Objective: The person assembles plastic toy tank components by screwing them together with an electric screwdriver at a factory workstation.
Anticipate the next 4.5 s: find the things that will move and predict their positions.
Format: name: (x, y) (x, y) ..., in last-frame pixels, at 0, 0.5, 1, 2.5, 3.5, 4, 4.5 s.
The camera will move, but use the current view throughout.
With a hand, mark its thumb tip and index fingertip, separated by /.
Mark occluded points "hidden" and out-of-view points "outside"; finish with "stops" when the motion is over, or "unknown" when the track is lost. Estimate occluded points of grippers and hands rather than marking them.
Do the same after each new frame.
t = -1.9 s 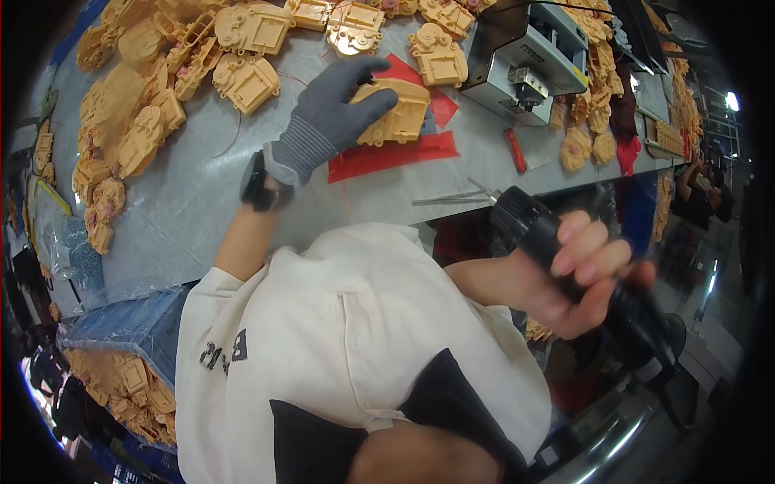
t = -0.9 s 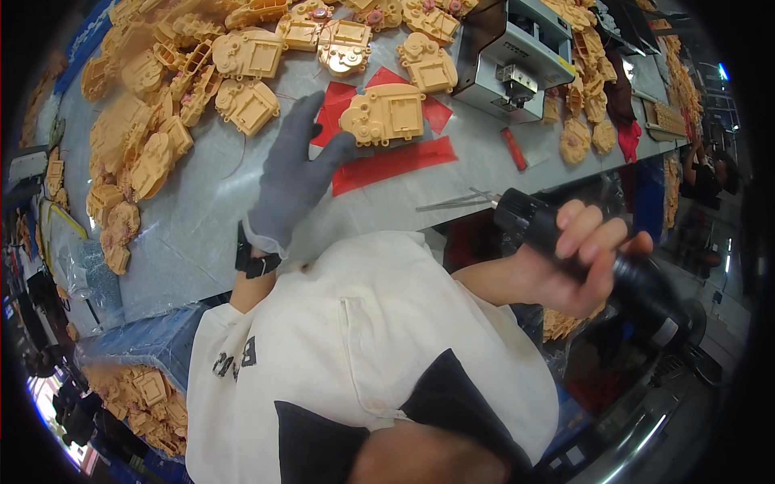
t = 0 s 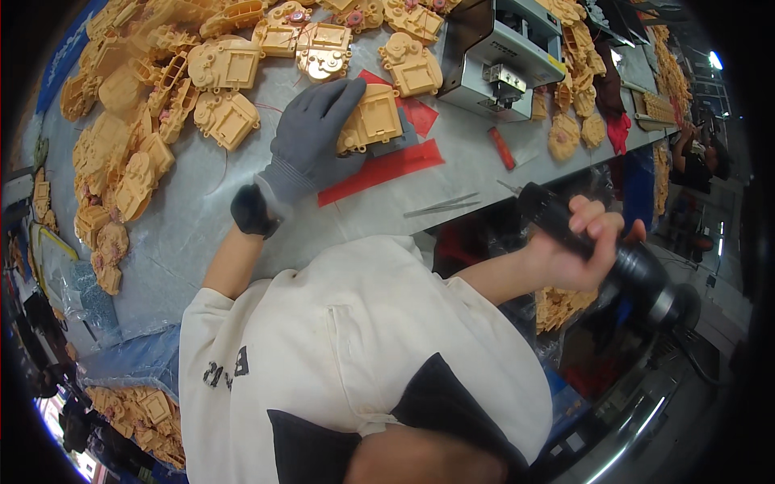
black electric screwdriver: (596, 248) (613, 227) (589, 84) (588, 144) (493, 121) (484, 127) (454, 121)
tan plastic gearbox housing: (361, 120) (376, 128) (371, 130) stops
left hand: (360, 147)/(367, 82) (402, 167)/(398, 82) (370, 160)/(347, 110) (375, 165)/(349, 110) (367, 163)/(367, 147) (382, 164)/(355, 113) (377, 155)/(356, 109)
right hand: (612, 237)/(644, 220) (623, 193)/(656, 184) (553, 65)/(577, 60) (567, 109)/(600, 100) (447, 107)/(476, 65) (426, 114)/(462, 68) (384, 116)/(421, 76)

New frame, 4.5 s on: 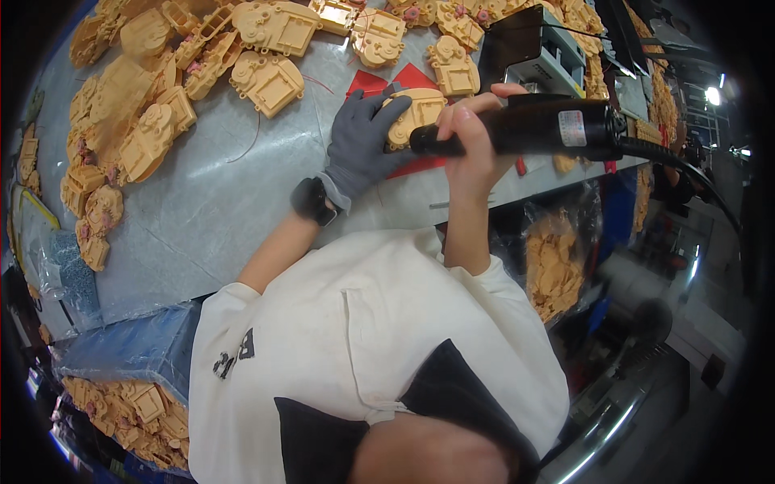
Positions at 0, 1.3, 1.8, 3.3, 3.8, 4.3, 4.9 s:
black electric screwdriver: (518, 128) (601, 176) (617, 127) hidden (554, 137) (547, 132) (542, 75)
left hand: (414, 146)/(405, 99) (412, 147)/(403, 99) (412, 148)/(402, 101) (413, 158)/(412, 144) (412, 155)/(414, 141) (411, 153)/(415, 139) (420, 150)/(397, 89)
right hand: (459, 111)/(495, 85) (608, 163)/(622, 134) (612, 107)/(626, 105) unknown

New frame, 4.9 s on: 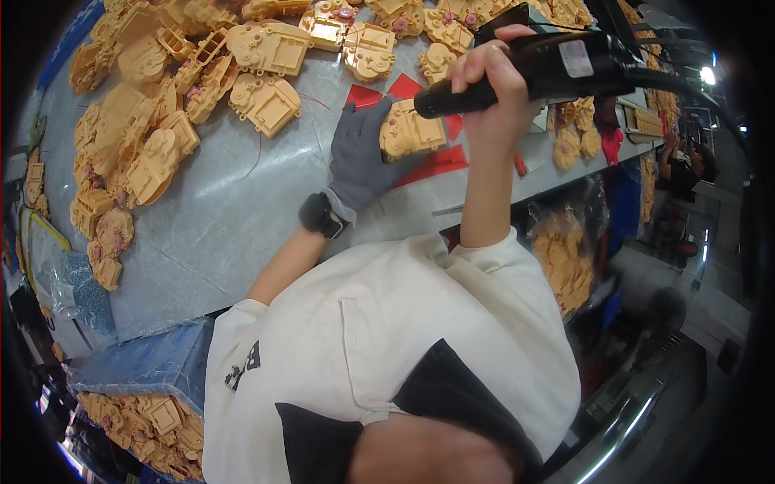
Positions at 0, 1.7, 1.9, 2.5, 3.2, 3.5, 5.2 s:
black electric screwdriver: (527, 75) (476, 42) (465, 45) (482, 60) (596, 102) (558, 148) (578, 167)
tan plastic gearbox housing: (114, 230) (114, 230) (114, 230) (114, 230) (114, 230) (114, 230) (104, 246)
left hand: (419, 159)/(391, 100) (419, 158)/(393, 100) (418, 158)/(392, 100) (419, 158)/(400, 104) (412, 159)/(396, 114) (416, 161)/(398, 110) (120, 200)/(85, 223)
right hand: (489, 56)/(505, 32) (416, 56)/(424, 20) (406, 67)/(416, 31) (429, 69)/(450, 40) (578, 88)/(593, 83) (520, 138)/(548, 98) (590, 154)/(600, 130)

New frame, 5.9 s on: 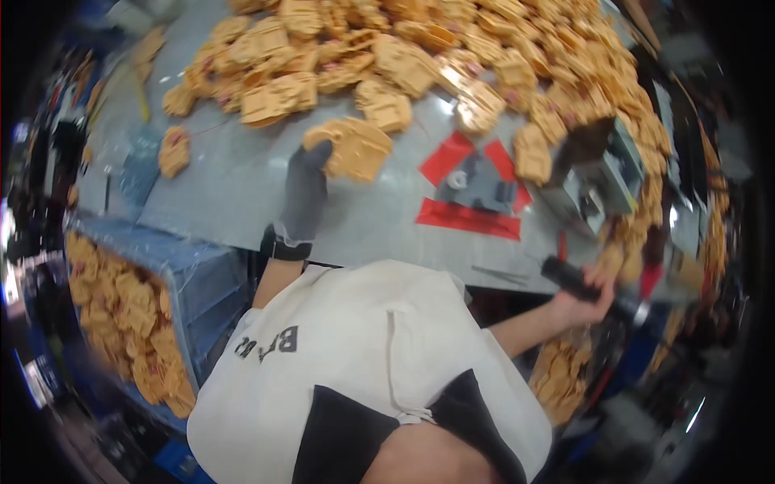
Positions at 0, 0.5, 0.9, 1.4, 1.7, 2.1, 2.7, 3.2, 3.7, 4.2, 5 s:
black electric screwdriver: (591, 290) (591, 316) (588, 314) (596, 318) (650, 252) (647, 220) (596, 231) (589, 221) (583, 212) (649, 251) (573, 225)
tan plastic gearbox housing: (349, 149) (469, 170) (472, 168) (513, 187) (489, 186) stops
left hand: (320, 138)/(333, 124) (464, 171)/(446, 154) (469, 168)/(452, 149) (511, 196)/(510, 134) (490, 210)/(503, 156) (471, 210)/(477, 163) (463, 212)/(481, 164) (468, 212)/(482, 165) (466, 212)/(484, 164) (467, 209)/(482, 160) (470, 212)/(482, 158)
right hand: (609, 283)/(608, 277) (602, 308)/(613, 297) (598, 303)/(612, 295) (607, 311)/(620, 300) (647, 223)/(664, 228) (632, 197)/(649, 199) (566, 205)/(597, 184) (557, 197)/(586, 181) (543, 193)/(568, 184) (646, 224)/(665, 228) (527, 197)/(567, 170)

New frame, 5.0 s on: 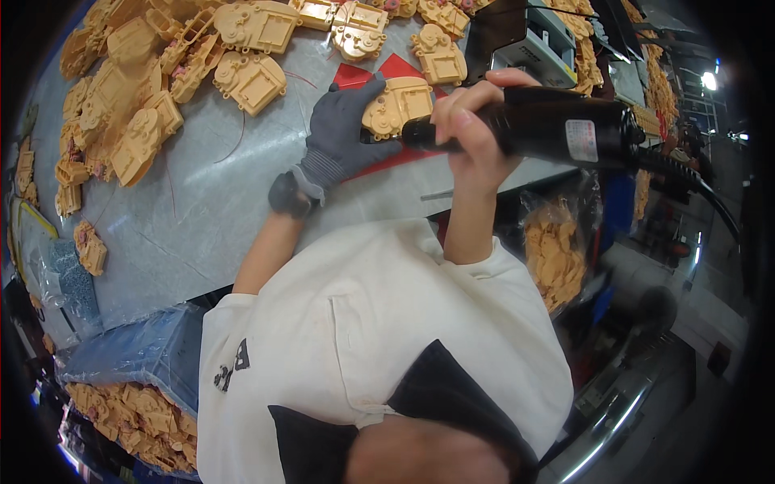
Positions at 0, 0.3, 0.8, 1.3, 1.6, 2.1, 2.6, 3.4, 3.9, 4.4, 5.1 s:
black electric screwdriver: (521, 128) (496, 113) (478, 118) (559, 163) (614, 113) (572, 123) (482, 32) (462, 13) (605, 124) (573, 122) (563, 173)
tan plastic gearbox housing: (397, 108) (397, 109) (396, 111) (397, 106) (395, 110) (397, 107) (396, 109) (397, 110) (338, 100) hidden hidden
tan plastic gearbox housing: (90, 247) (90, 247) (90, 247) (90, 247) (90, 247) (90, 247) (90, 247) (90, 247) (90, 247) (82, 252) (247, 153)
left hand: (393, 144)/(380, 82) (397, 144)/(383, 84) (395, 145)/(380, 82) (397, 137)/(376, 74) (388, 139)/(372, 86) (392, 137)/(373, 82) (397, 135)/(373, 81) (397, 136)/(379, 78) (311, 116)/(293, 73) (79, 236)/(55, 263) (265, 165)/(205, 126)
right hand: (450, 114)/(489, 64) (432, 105)/(462, 70) (401, 115)/(440, 84) (539, 152)/(584, 105) (602, 82)/(623, 85) (535, 93)/(564, 66) (416, 31)/outside (396, 23)/(411, 15) (614, 117)/(626, 93) (579, 103)/(583, 91) (561, 157)/(557, 154)

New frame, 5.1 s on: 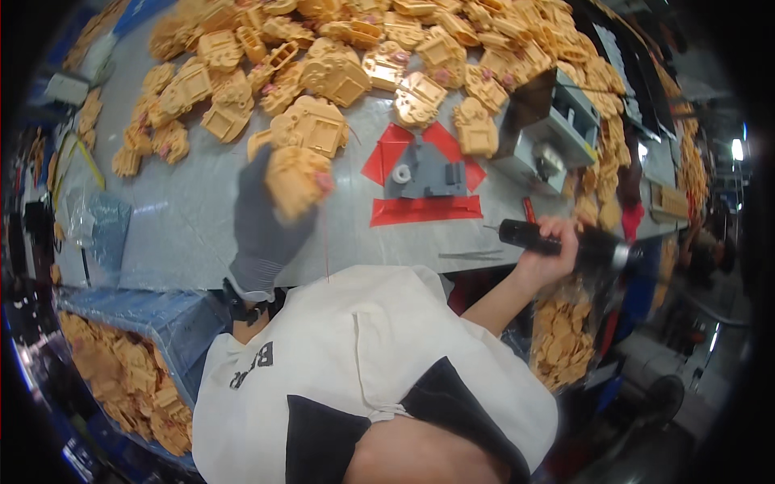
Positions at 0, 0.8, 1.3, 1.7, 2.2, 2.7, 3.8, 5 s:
black electric screwdriver: (569, 244) (572, 262) (572, 253) (583, 267) (613, 172) (596, 224) (536, 186) (523, 185)
tan plastic gearbox housing: (298, 181) (426, 168) (435, 168) (442, 171) (435, 171) stops
left hand: (312, 194)/(271, 148) (426, 195)/(454, 146) (439, 202)/(451, 141) (448, 216)/(463, 137) (432, 207)/(416, 145) (429, 213)/(426, 152) (422, 203)/(423, 158) (425, 201)/(422, 150)
right hand: (569, 229)/(567, 226) (571, 248)/(585, 234) (567, 236)/(582, 222) (586, 249)/(607, 240) (595, 149)/(617, 147) (572, 199)/(597, 179) (485, 172)/(516, 157) (459, 176)/(492, 139)

